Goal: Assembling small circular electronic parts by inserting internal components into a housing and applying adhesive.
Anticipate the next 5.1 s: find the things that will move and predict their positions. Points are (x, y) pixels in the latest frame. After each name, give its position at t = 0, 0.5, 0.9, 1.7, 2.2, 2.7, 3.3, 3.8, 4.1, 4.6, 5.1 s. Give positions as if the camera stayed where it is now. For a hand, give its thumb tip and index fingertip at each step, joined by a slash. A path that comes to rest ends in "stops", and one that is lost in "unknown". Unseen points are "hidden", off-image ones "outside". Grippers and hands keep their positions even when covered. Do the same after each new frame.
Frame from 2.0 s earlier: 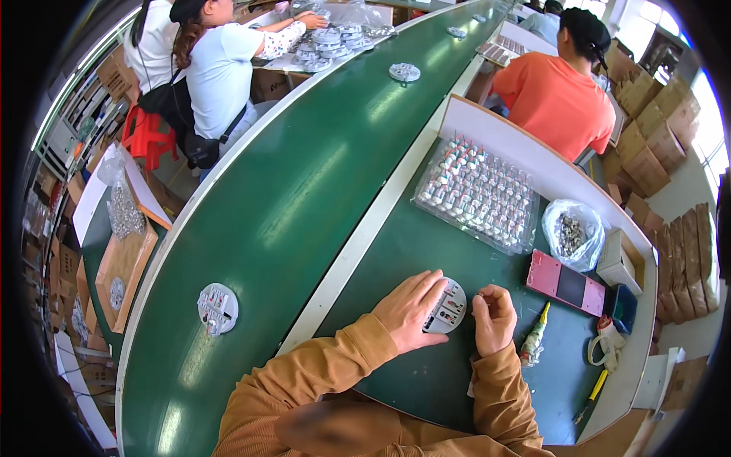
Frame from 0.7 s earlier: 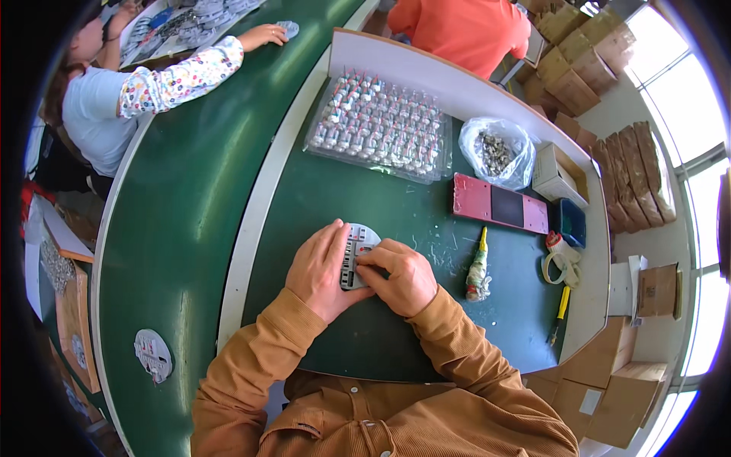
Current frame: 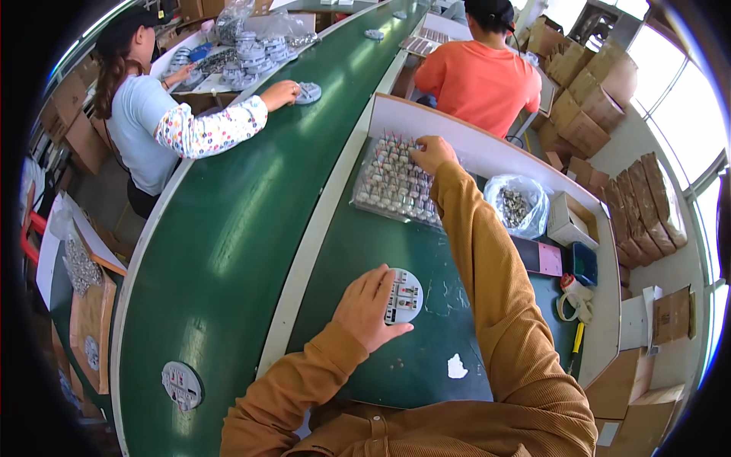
small motor with wires: (418, 147) (409, 223) (417, 265) (382, 304) (380, 304) stops
glue bottle with yellow nozzle: (500, 308) (500, 308) (500, 308) (500, 308) (500, 308) (500, 308) (500, 308) (501, 303) (488, 319) (482, 321) (452, 309)
left hand: (402, 321)/(393, 272) (401, 324)/(392, 272) (393, 323)/(385, 267) (384, 327)/(374, 264) (387, 328)/(378, 267) (383, 325)/(377, 267) (385, 318)/(376, 271) (370, 309)/(374, 293) stops
right hand: (413, 149)/(418, 141) (421, 227)/(416, 212) (420, 275)/(422, 260) (391, 311)/(386, 298) (389, 312)/(387, 302) (387, 310)/(384, 301) (474, 305)/(476, 287) (491, 322)/(501, 311) (489, 336)/(484, 314) (466, 331)/(472, 313) (431, 324)/(434, 298)

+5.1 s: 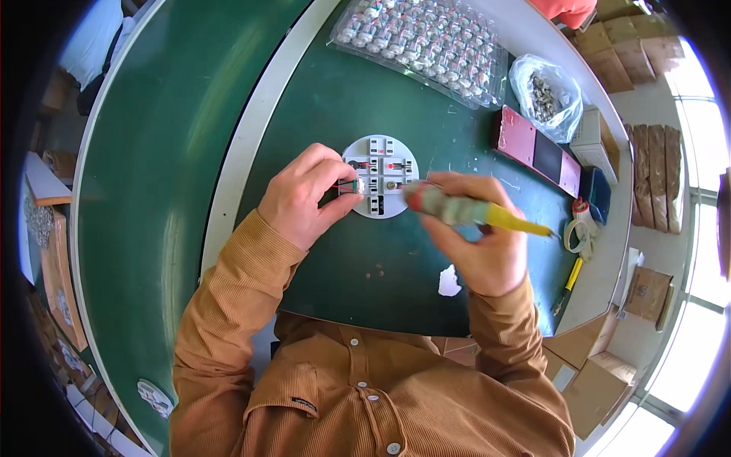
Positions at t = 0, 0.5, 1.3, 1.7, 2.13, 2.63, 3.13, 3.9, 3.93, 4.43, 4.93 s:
round grey plastic housing: (379, 176) (379, 171) (383, 176) (387, 177) (387, 177) (385, 179) (384, 181) (394, 166) (395, 167) (390, 177) (384, 179)
small motor with wires: (353, 186) hidden hidden hidden hidden hidden hidden (362, 153) (363, 154) (364, 157) hidden
glue bottle with yellow nozzle: (463, 210) (385, 190) (436, 177) (452, 183) (433, 184) (433, 180) (495, 194) (501, 198) stops
left hand: (348, 197)/(351, 178) (348, 203)/(353, 164) (387, 199)/(391, 181) (389, 199)/(389, 187) (385, 202)/(391, 174) (384, 206)/(389, 181) (380, 216)/(388, 145) (372, 218)/(370, 204) (373, 219)/(372, 206) (372, 212)/(372, 204) (373, 216)/(371, 213)
right hand: (430, 225)/(441, 189) (379, 213)/(373, 183) (418, 204)/(420, 178) (425, 207)/(429, 175) (409, 210)/(413, 187) (416, 204)/(426, 183) (496, 210)/(510, 188) (428, 165)/(387, 113) (427, 169)/(388, 116) (410, 195)/(379, 128) (405, 197)/(377, 129)

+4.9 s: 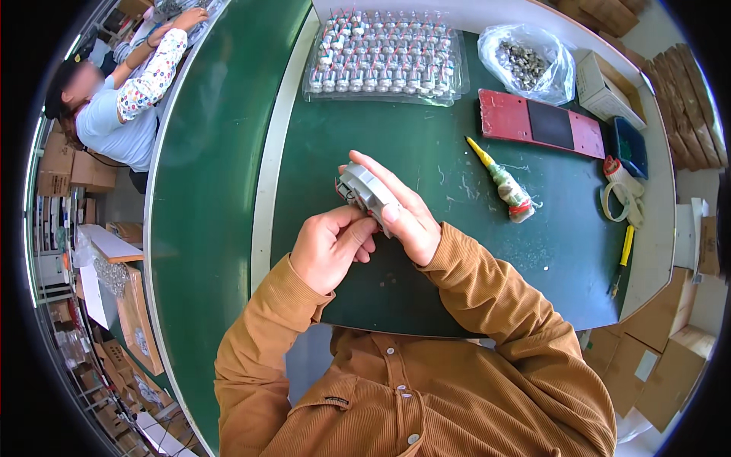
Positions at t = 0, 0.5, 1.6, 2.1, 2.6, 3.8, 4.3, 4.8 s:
round grey plastic housing: (369, 198) (366, 198) (361, 186) stops
left hand: (372, 231)/(370, 228) (371, 232)/(369, 228) (322, 173)/(333, 202) stops
right hand: (380, 209)/(357, 158) (375, 217)/(352, 159) (402, 176)/(384, 169) (405, 180)/(385, 171) unknown

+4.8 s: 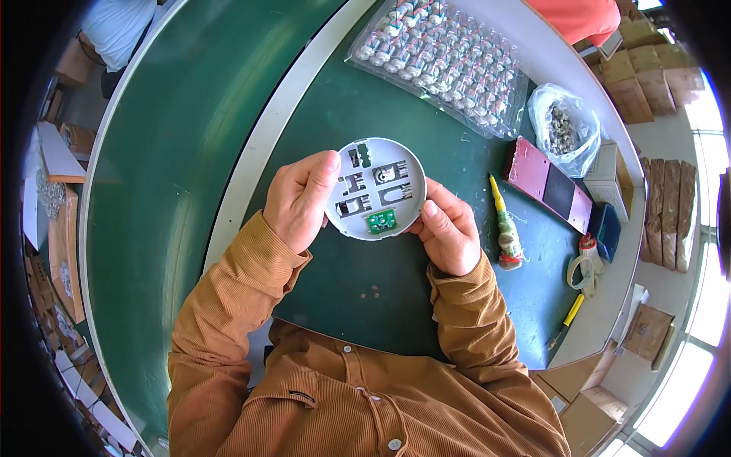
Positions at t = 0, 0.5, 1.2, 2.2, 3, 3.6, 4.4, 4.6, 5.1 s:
round grey plastic housing: (375, 189) (368, 193) (374, 188) (424, 211) (429, 212) (429, 218) (320, 225) (174, 169) (122, 257)
left hand: (336, 156)/(334, 197) (321, 149)/(331, 195) (325, 150)/(338, 187) (376, 243)/(389, 163) (374, 242)/(394, 168) (378, 251)/(394, 164) (373, 195)/(335, 120) (237, 155)/(185, 119) (263, 266)/(205, 237)
right hand: (423, 207)/(403, 176) (426, 206)/(406, 173) (425, 192)/(407, 166) (448, 207)/(441, 143) (443, 190)/(443, 143) (442, 190)/(436, 146) (481, 157)/(451, 125) (477, 186)/(442, 143) (475, 128)/(456, 116)

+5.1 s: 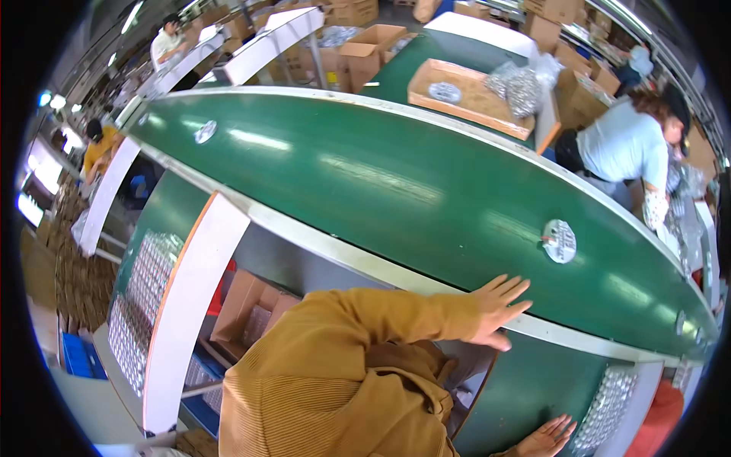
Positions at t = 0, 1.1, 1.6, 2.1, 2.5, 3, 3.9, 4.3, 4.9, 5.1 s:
left hand: (502, 344)/(524, 301) (474, 325)/(518, 321) (472, 322)/(515, 323) (475, 310)/(513, 318) (477, 308)/(514, 318) (475, 305)/(513, 317) (482, 310)/(521, 323) (495, 322)/(528, 311) (485, 315)/(523, 314) (489, 323)/(526, 327)
right hand: (569, 435)/(574, 423) (548, 406)/(552, 394) (550, 403)/(543, 390) (549, 401)/(527, 401) (550, 395)/(531, 393) (549, 396)/(550, 384) unknown

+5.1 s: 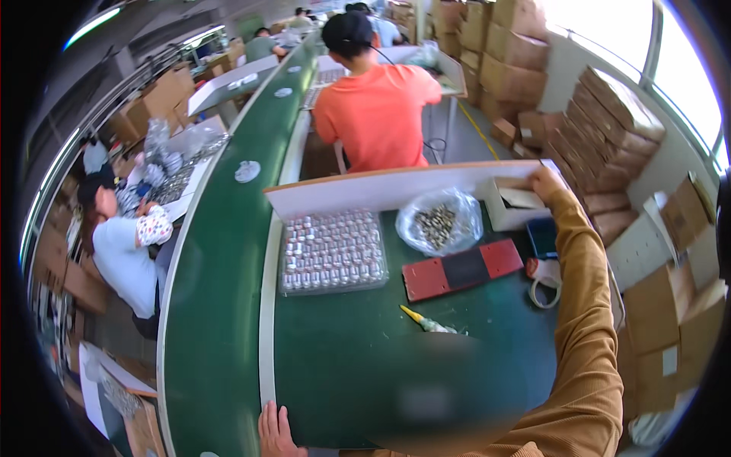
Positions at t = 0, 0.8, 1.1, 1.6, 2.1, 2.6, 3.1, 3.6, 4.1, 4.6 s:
right hand: (530, 178)/(526, 174) (513, 190)/(522, 194) (505, 191)/(516, 198) (517, 183)/(528, 190) (520, 187)/(532, 198) (516, 186)/(525, 196) (518, 186)/(525, 194) (519, 191)/(523, 196) (518, 198)/(519, 199) (525, 183)/(523, 170)

